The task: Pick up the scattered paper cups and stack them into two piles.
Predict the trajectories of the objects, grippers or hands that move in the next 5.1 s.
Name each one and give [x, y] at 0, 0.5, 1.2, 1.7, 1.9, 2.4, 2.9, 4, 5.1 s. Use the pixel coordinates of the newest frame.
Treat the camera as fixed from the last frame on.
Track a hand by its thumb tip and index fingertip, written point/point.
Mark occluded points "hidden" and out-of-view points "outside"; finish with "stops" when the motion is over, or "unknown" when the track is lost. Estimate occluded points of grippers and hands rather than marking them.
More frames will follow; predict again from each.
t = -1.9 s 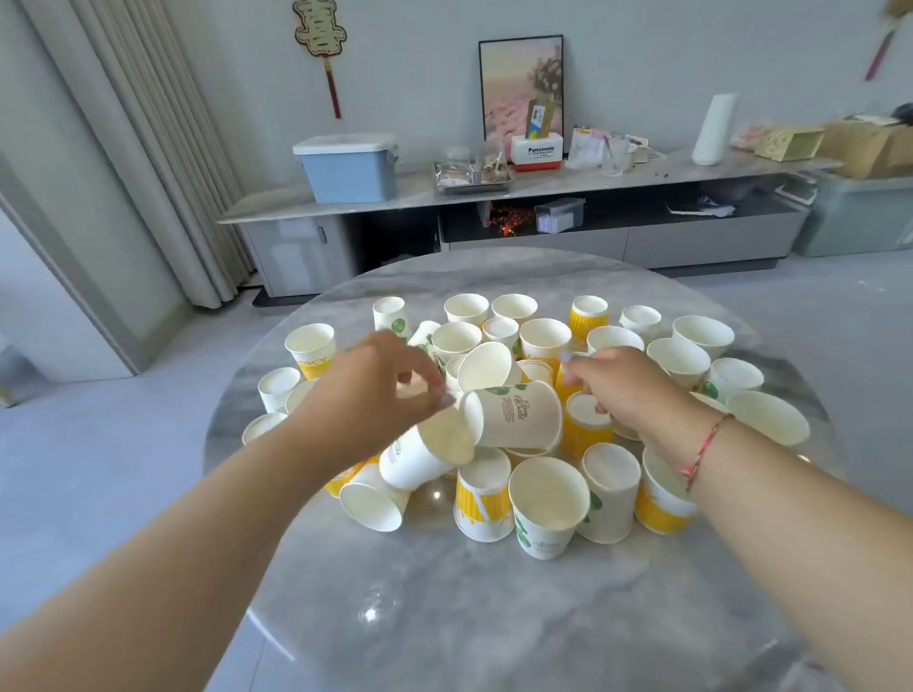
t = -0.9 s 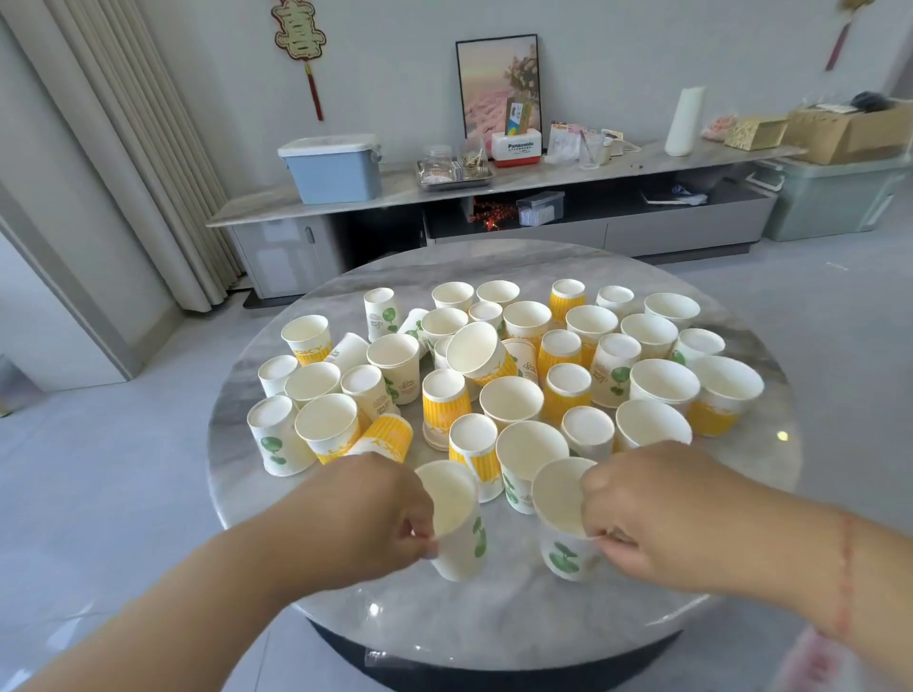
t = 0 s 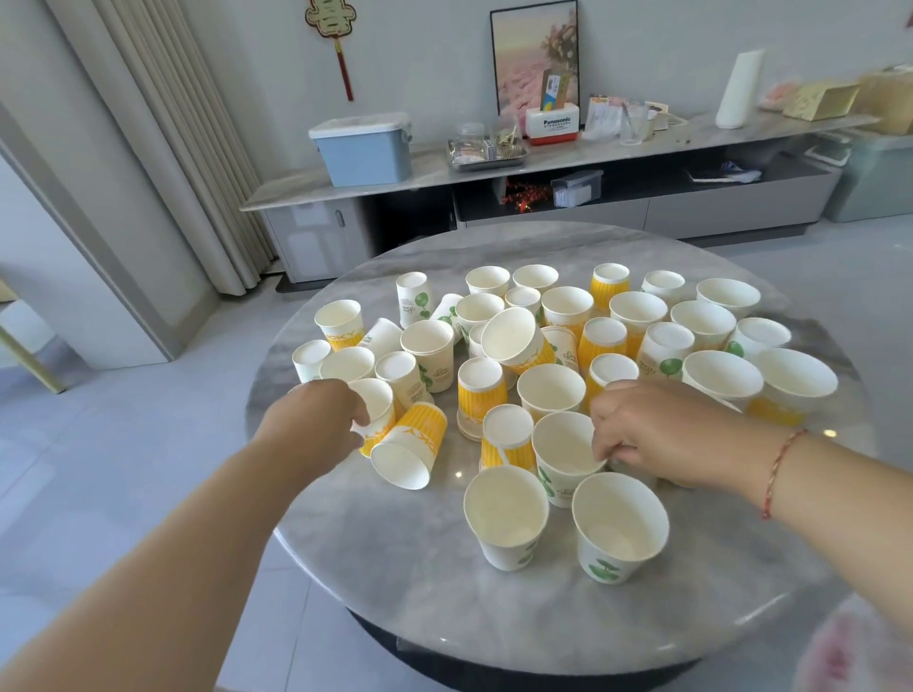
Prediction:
yellow and white paper cup: [371, 414] [377, 361] [518, 510] [506, 516] [506, 516] [506, 516] hidden hidden hidden
white leaf-print paper cup: [566, 457] [594, 399] [593, 515] [598, 525] [598, 525] [598, 525] hidden hidden hidden
yellow and white paper cup: [518, 340] [518, 340] [518, 340] [523, 337] [521, 325] [490, 429] [515, 505] [515, 505] hidden
white leaf-print paper cup: [551, 392] [551, 392] [551, 392] [546, 399] [548, 394] [622, 437] [609, 513] [609, 513] hidden
yellow and white paper cup: [508, 438] [508, 438] [508, 438] [508, 438] [508, 438] [508, 438] [508, 438] [490, 312] [510, 501]
white leaf-print paper cup: [640, 438] [640, 438] [640, 438] [640, 438] [640, 438] [640, 438] [640, 438] [644, 277] [608, 512]
left hand: [359, 431]/[364, 418] [365, 377]/[358, 382] [512, 542]/[504, 540] [523, 348]/[508, 335] [523, 332]/[511, 337] [480, 440]/[464, 456] [530, 455]/[514, 449] [481, 334]/[481, 348] [514, 530]/[495, 408]
right hand: [602, 449]/[583, 454] [654, 396]/[646, 404] [677, 533]/[630, 542] [563, 405]/[558, 396] [586, 420]/[586, 416] [674, 458]/[687, 465] [649, 436]/[645, 426] [688, 318]/[661, 295] [602, 489]/[581, 391]

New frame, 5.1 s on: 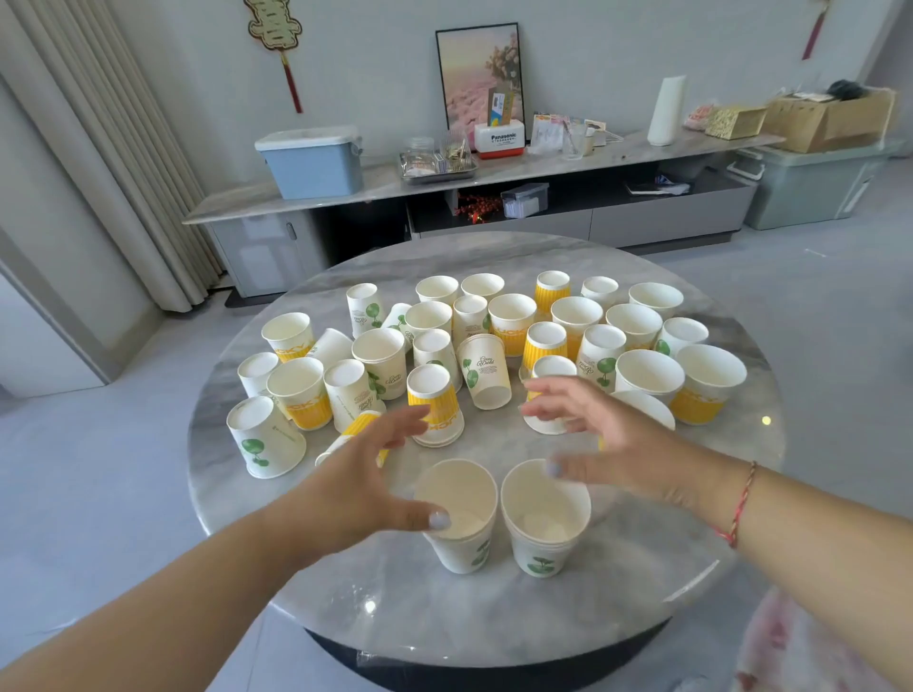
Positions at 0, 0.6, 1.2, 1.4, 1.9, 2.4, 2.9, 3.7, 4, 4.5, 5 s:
yellow and white paper cup: [354, 437] [360, 448] [447, 481] [459, 496] [456, 473] [456, 473] [456, 473] [456, 473] hidden hidden hidden
yellow and white paper cup: [643, 415] [618, 439] [545, 479] [533, 499] [545, 464] [545, 464] [545, 464] [545, 464] hidden hidden hidden
yellow and white paper cup: [434, 404] [434, 404] [434, 404] [434, 404] [434, 404] [440, 402] [425, 317] [448, 372] [440, 431] [454, 464] [454, 464]
yellow and white paper cup: [551, 392] [551, 392] [551, 392] [551, 392] [551, 392] [545, 397] [521, 307] [530, 404] [548, 426] [546, 459] [546, 459]
white leaf-print paper cup: [648, 375] [648, 375] [648, 375] [648, 375] [648, 375] [648, 375] [648, 375] [648, 375] [648, 375] [648, 375] [610, 380]
left hand: [454, 526]/[437, 412] [371, 453]/[353, 478] [446, 489]/[412, 497] [464, 572]/[426, 549] [435, 381]/[414, 366] [455, 398]/[417, 375] [433, 353]/[427, 348] [499, 437]/[481, 380] [490, 494]/[463, 412] [438, 390]/[411, 354] [385, 363]/[384, 365]
right hand: [531, 480]/[515, 390] [605, 441]/[644, 433] [579, 506]/[598, 505] [580, 594]/[595, 550] [550, 368]/[557, 355] [543, 410]/[533, 372] [526, 328]/[541, 304] [523, 454]/[510, 382] [538, 481]/[525, 375] [591, 361]/[616, 336] [627, 382]/[641, 394]

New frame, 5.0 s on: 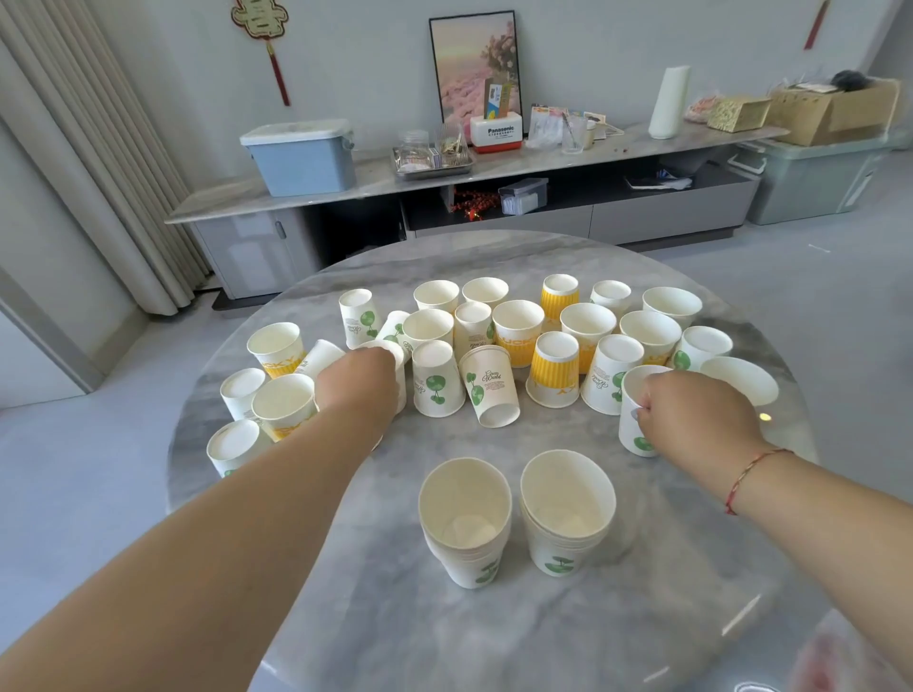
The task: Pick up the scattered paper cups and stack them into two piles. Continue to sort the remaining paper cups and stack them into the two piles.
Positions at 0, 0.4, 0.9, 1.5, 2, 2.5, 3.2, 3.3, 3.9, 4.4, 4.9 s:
white leaf-print paper cup: [387, 371] [407, 336] [467, 491] [466, 500] [466, 500] [466, 500] hidden hidden hidden hidden hidden
white leaf-print paper cup: [643, 411] [629, 370] [576, 474] [570, 491] [570, 491] [570, 491] hidden hidden hidden hidden hidden
white leaf-print paper cup: [347, 437] [347, 437] [347, 437] [350, 415] [356, 426] [392, 335] [463, 492] stops
white leaf-print paper cup: [491, 385] [491, 385] [491, 385] [491, 385] [494, 397] [488, 339] [570, 481] stops
white leaf-print paper cup: [437, 378] [437, 378] [437, 378] [437, 378] [437, 378] [437, 378] [437, 378] [437, 378] [445, 380] [436, 336] [454, 378]
yellow and white paper cup: [553, 370] [553, 370] [553, 370] [553, 370] [553, 370] [553, 370] [553, 370] [553, 370] [547, 372] [526, 326] [560, 348]
left hand: [383, 381]/[383, 384] [397, 337]/[397, 351] [491, 520]/[468, 490] [358, 410]/[339, 366] [349, 432]/[368, 375] [399, 381]/[385, 347] [453, 544]/[455, 429] [445, 499]/[442, 415] [459, 370]/[439, 323] [444, 336]/[403, 343] [476, 449]/[481, 386]
right hand: [650, 402]/[668, 418] [645, 364]/[664, 386] [596, 512]/[602, 493] [498, 363]/[503, 337] [478, 389]/[486, 361] [505, 304]/[511, 317] [589, 466]/[579, 462] [591, 429]/[588, 441] [532, 355]/[548, 328] [524, 319]/[570, 287] [540, 423]/[525, 346]

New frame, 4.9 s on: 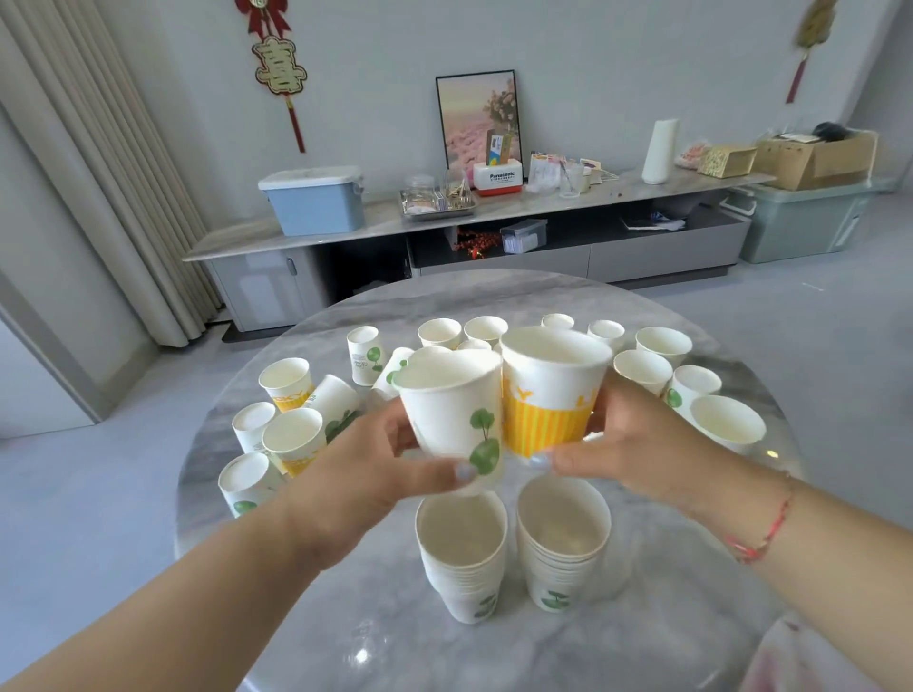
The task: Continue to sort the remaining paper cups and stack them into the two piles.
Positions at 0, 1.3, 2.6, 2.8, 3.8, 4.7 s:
white leaf-print paper cup: [454, 418] [458, 527] [458, 527] hidden hidden hidden
yellow and white paper cup: [551, 391] [555, 523] [555, 523] hidden hidden hidden
yellow and white paper cup: [296, 442] [296, 442] [424, 439] [458, 490] [463, 519] [463, 519]
white leaf-print paper cup: hidden [265, 503] [589, 466] [581, 482] [566, 505] [566, 505]
yellow and white paper cup: [727, 419] [727, 419] [727, 419] [727, 419] [615, 404] [429, 385]
white leaf-print paper cup: [596, 405] [596, 405] hidden hidden hidden [609, 422]
left hand: [473, 484]/[480, 425] [277, 488]/[239, 487] [410, 459]/[392, 461] [451, 522]/[442, 510] [488, 421]/[476, 397] [471, 410]/[428, 390]
right hand: [533, 460]/[520, 387] [536, 455]/[526, 402] [589, 503]/[539, 383] [574, 546]/[520, 402] [646, 394]/[651, 388] [587, 421]/[606, 384]

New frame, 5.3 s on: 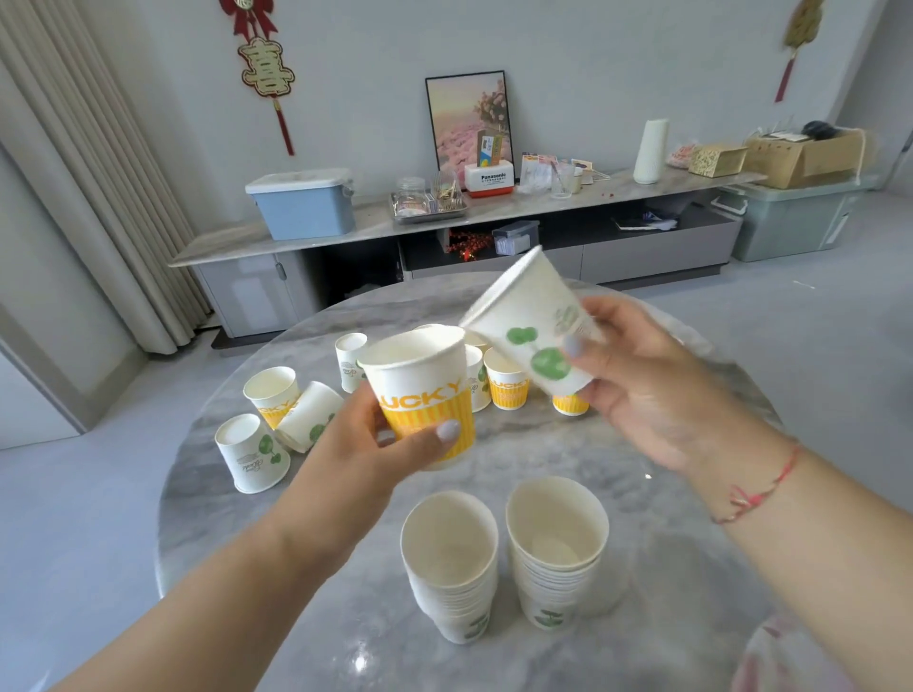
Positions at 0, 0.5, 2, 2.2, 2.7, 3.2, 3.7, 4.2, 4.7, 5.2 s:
yellow and white paper cup: [424, 395] [446, 531] [446, 545] [446, 545] hidden hidden hidden hidden hidden hidden
white leaf-print paper cup: [535, 322] [556, 516] [553, 527] [553, 527] hidden hidden hidden hidden hidden hidden
white leaf-print paper cup: [421, 385] [421, 385] [424, 428] [437, 468] [450, 531] [450, 531] [450, 531] [450, 531] hidden hidden
yellow and white paper cup: [506, 381] [506, 381] [547, 384] [565, 446] [558, 517] [558, 517] [558, 517] [558, 517] hidden hidden
white leaf-print paper cup: [669, 417] [669, 417] [669, 417] [669, 417] [669, 417] [680, 432] [533, 360] [435, 405] [442, 507] [452, 529]
yellow and white paper cup: [627, 391] [627, 391] [627, 391] [627, 391] [627, 391] [627, 391] [627, 391] [641, 369] [554, 496] [562, 512]
yellow and white paper cup: [572, 399] [572, 399] [572, 399] [572, 399] [572, 399] [572, 399] [572, 399] [572, 399] [572, 399] [570, 380]
left hand: [458, 438]/[450, 391] [450, 598]/[435, 444] [416, 413]/[387, 416] [424, 483]/[399, 465] [399, 434]/[415, 471] [395, 408]/[416, 457] [494, 356]/[472, 391] [438, 432]/[416, 406] [449, 548]/[436, 521] [246, 422]/[248, 408]
right hand: [580, 367]/[562, 315] [586, 568]/[539, 409] [564, 369]/[579, 371] [594, 442]/[603, 446] [655, 361]/[656, 349] [672, 419]/[692, 412] [567, 342]/[563, 352] [640, 363]/[663, 382] [593, 534]/[560, 486] [581, 394]/[580, 359]

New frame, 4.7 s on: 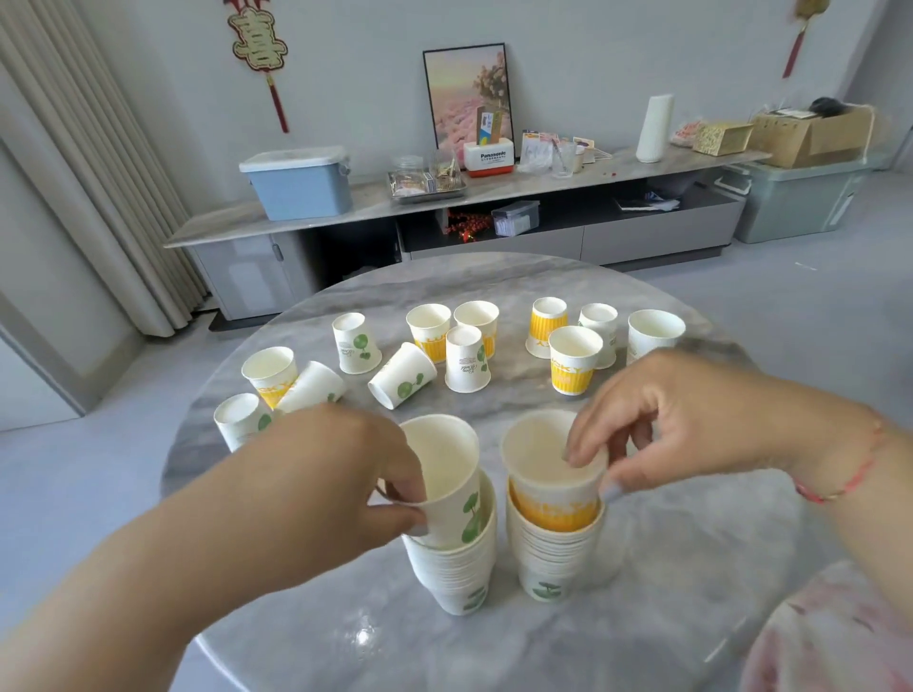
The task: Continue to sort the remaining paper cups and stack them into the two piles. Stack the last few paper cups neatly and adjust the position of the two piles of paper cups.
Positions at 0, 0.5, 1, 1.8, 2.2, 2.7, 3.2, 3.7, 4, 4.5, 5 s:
white leaf-print paper cup: [441, 481] [451, 503] [451, 503] [451, 503] hidden hidden hidden hidden hidden hidden hidden
white leaf-print paper cup: [242, 419] [250, 431] [264, 434] [417, 358] [442, 483] [451, 509] [451, 509] [451, 509] [451, 509] [451, 509] hidden
yellow and white paper cup: [573, 360] [570, 359] [575, 362] [512, 338] [558, 483] [558, 483] [558, 483] [558, 483] [558, 483] [558, 483] hidden
white leaf-print paper cup: [402, 375] [402, 375] [402, 375] [402, 375] [402, 375] [402, 375] [409, 364] [414, 376] [418, 319] [420, 424] [447, 493]
white leaf-print paper cup: [466, 358] [466, 358] [466, 358] [466, 358] [466, 358] [466, 358] [461, 358] [480, 340] [496, 306] [568, 409] [546, 477]
left hand: [448, 519]/[435, 494] [244, 399]/[246, 386] [274, 438]/[252, 388] [438, 420]/[439, 358] [432, 552]/[463, 411] [404, 400]/[376, 368] [413, 383]/[382, 353] [427, 381]/[408, 377] [445, 348]/[434, 321] [447, 502]/[437, 388] [472, 584]/[447, 423]
right hand: [592, 505]/[560, 459] [581, 372]/[580, 338] [570, 396]/[564, 365] [545, 349]/[549, 356] [604, 486]/[582, 436] [538, 357]/[545, 363] [474, 362]/[451, 318] [477, 345]/[504, 314] [477, 325]/[478, 296] [557, 496]/[520, 384] [534, 570]/[511, 410]

